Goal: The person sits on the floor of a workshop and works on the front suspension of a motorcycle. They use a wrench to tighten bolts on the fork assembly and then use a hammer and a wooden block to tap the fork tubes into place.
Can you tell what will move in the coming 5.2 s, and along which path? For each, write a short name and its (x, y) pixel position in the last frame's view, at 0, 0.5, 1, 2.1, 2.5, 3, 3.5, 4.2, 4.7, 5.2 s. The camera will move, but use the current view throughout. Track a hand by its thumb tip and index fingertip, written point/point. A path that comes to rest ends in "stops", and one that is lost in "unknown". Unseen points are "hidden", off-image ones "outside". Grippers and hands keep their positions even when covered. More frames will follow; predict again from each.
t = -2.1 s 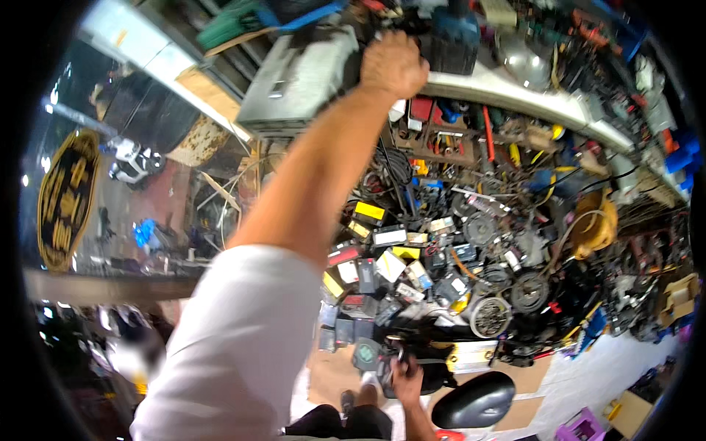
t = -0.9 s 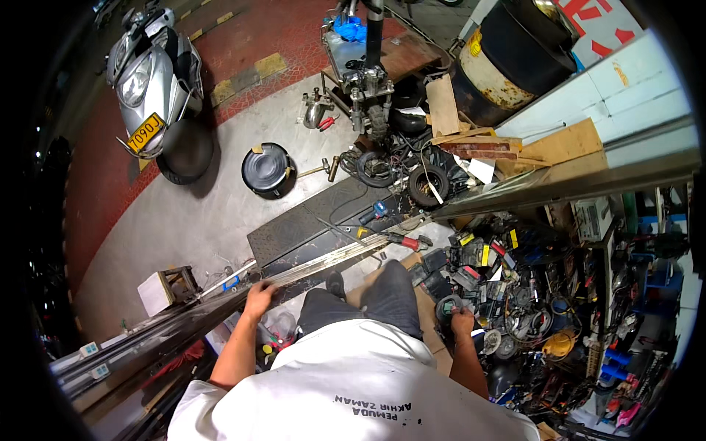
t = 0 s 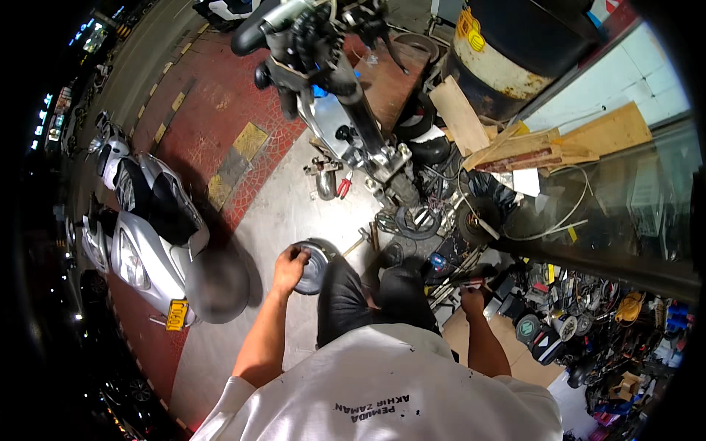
scooter front fork and steering column assembly: (386, 163) (386, 163) (384, 163) (406, 154) (404, 154) (409, 151) (403, 150) (399, 153) (394, 154) (407, 150)
left hand: (308, 252)/(309, 254) (357, 208)/(355, 205) (369, 195)/(377, 189) (390, 183)/(398, 184) (391, 178)/(396, 181) (396, 178)/(400, 180) (393, 175)/(394, 179) (389, 180)/(395, 184) (382, 178)/(388, 182) (389, 170)/(394, 176)
right hand: (463, 286)/(465, 291) (405, 194)/(409, 201) (378, 182)/(389, 176) (377, 177)/(393, 181) (381, 171)/(400, 173) (380, 172)/(399, 176) (377, 173)/(396, 186) (381, 175)/(404, 177) (376, 175)/(377, 189) (370, 166)/(365, 180)

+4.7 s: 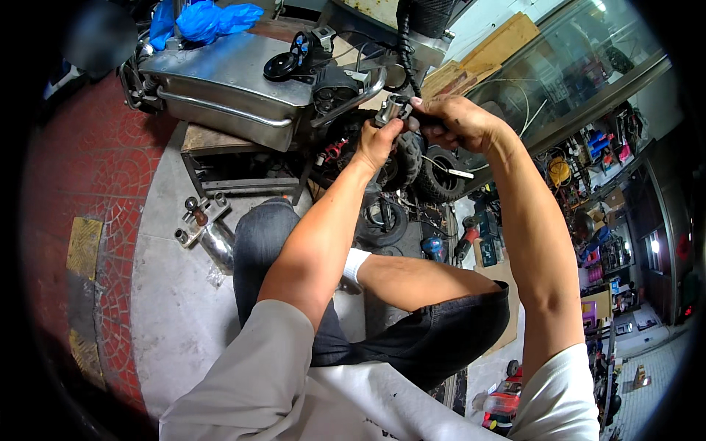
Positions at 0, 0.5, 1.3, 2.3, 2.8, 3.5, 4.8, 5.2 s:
large black hex key: (421, 112) hidden hidden (428, 112) (415, 110) (404, 107) hidden (417, 96)
scooter front fork and steering column assembly: (410, 68) (413, 66) (416, 69) (409, 79) (408, 80) (408, 77) (419, 91) (414, 86)
left hand: (401, 117)/(409, 123) (386, 113)/(395, 123) (387, 116)/(390, 125) (417, 138)/(411, 145) (412, 135)/(409, 142) (401, 131)/(398, 137) (375, 144)/(380, 154) (406, 141)/(406, 142)
right hand: (413, 98)/(420, 126) (391, 90)/(396, 115) (380, 95)/(367, 104) (431, 106)/(443, 124) (419, 112)/(441, 114) (409, 105)/(430, 116) (385, 103)/(371, 113) (428, 97)/(418, 127)

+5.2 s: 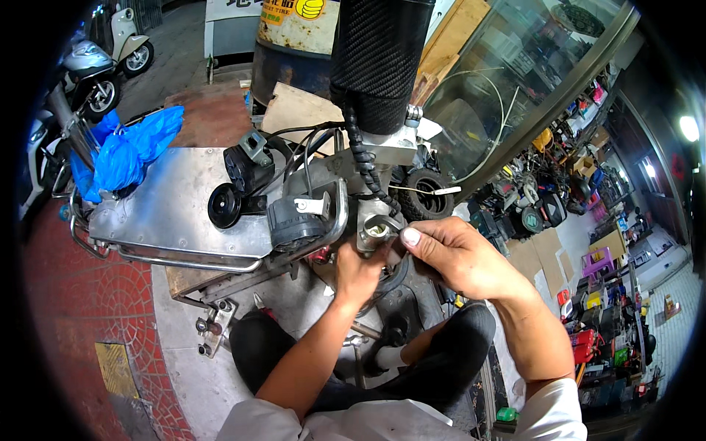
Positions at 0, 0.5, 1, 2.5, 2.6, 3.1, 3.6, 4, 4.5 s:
large black hex key: (393, 225) (387, 215) (384, 212) (403, 202) (402, 199) (395, 200) (387, 198) (383, 239) (388, 249)
left hand: (390, 240)/(390, 233) (391, 236)/(388, 241) (391, 237)/(386, 241) (410, 234)/(402, 242) (413, 236)/(404, 242) (397, 240)/(390, 242) (365, 242)/(373, 220) (366, 242)/(370, 238) (370, 246)/(373, 243)
right hand: (407, 229)/(402, 262) (401, 214)/(424, 210) (393, 216)/(414, 199) (396, 219)/(398, 186) (397, 217)/(396, 181) (397, 218)/(421, 183) (368, 214)/(414, 199) (381, 260)/(417, 268) (419, 274)/(399, 267)

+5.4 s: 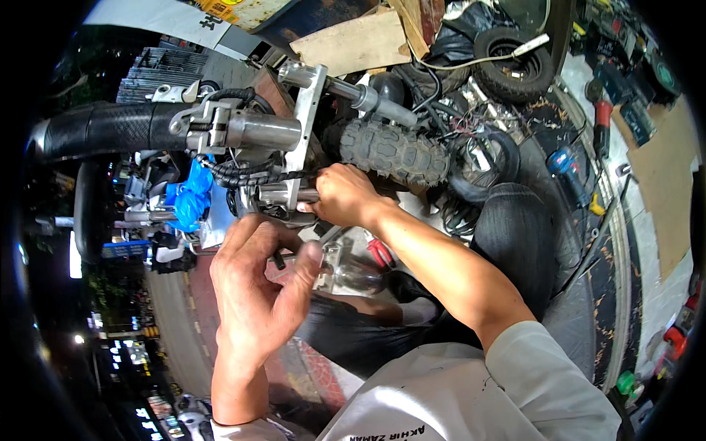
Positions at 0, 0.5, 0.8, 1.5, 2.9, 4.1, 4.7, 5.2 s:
large black hex key: (282, 259) (251, 213) (261, 239) (243, 223) (322, 231) (452, 125) (443, 104) (478, 83)
scooter front fork and steering column assembly: (302, 135) (298, 136) (296, 136) (291, 142) (282, 145) (318, 131) (313, 142) (308, 151)
left hand: (310, 247)/(294, 247) (272, 214)/(250, 206) (274, 213)/(279, 224) (261, 239)/(245, 235) (280, 236)/(307, 193) (348, 197)/(343, 211) (302, 204)/(349, 230) (338, 60)/(279, 67)
right hand: (306, 207)/(329, 198) (325, 204)/(329, 196) (325, 204)/(328, 196) (321, 207)/(317, 202) (300, 273)/(298, 232) (447, 119)/(438, 117) (445, 100)/(437, 96) (490, 80)/(473, 78)

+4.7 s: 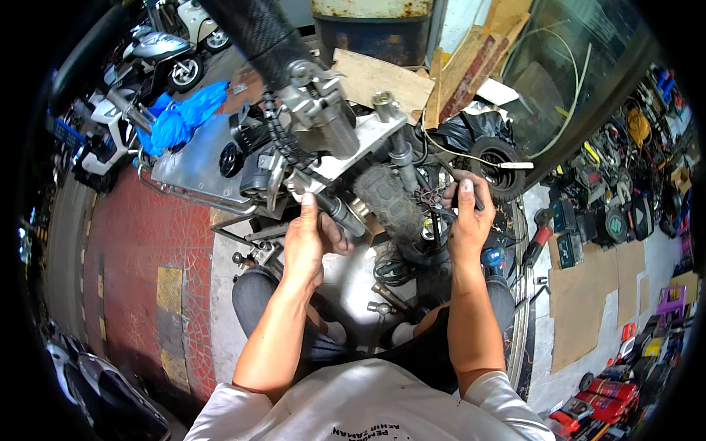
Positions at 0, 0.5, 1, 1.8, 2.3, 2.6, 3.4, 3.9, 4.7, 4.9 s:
large black hex key: (455, 182) (483, 181) (467, 102) (399, 87) (387, 86) (397, 87) (370, 76) (376, 71) hidden hidden
scooter front fork and steering column assembly: (349, 152) (347, 157) (350, 148) (354, 157) (354, 155) (354, 155) (334, 154) (314, 152) (312, 144) (313, 140)
left hand: (313, 196)/(337, 238) (419, 111)/(371, 80) (407, 150)/(375, 142) (414, 143)/(400, 130) (414, 143)/(401, 128) (418, 144)/(394, 123) (388, 166)/(378, 149) (408, 61)/(381, 68) (447, 70)/(422, 83) (460, 65)/(427, 81)
right hand: (464, 182)/(456, 175) (496, 184)/(484, 176) (510, 99)/(479, 97) (415, 59)/(403, 71) (385, 63)/(390, 74) (395, 63)/(401, 76) (385, 157)/(384, 132) (371, 145)/(371, 141) (367, 144)/(370, 140) (371, 141)/(372, 135)

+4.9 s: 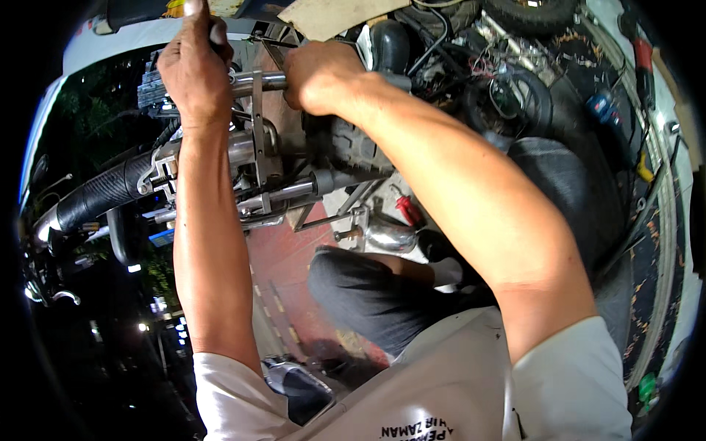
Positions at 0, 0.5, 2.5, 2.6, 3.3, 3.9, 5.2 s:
large black hex key: hidden hidden hidden hidden hidden (243, 45) (263, 44)
scooter front fork and steering column assembly: (261, 141) (251, 143) (260, 134) (263, 134) (260, 127) (259, 138) (257, 141)
left hand: (194, 4)/(216, 37) (191, 9)/(195, 26) (205, 19)/(228, 32) (201, 23)/(220, 31) (211, 28)/(241, 25) (204, 64)/(227, 60) (228, 82)/(236, 62)
right hand: (296, 96)/(303, 84) (296, 88)/(293, 78) (342, 80)/(357, 61) (344, 80)/(359, 60) (453, 83)/(472, 60) (442, 44)/(420, 71) (382, 18)/(397, 36)

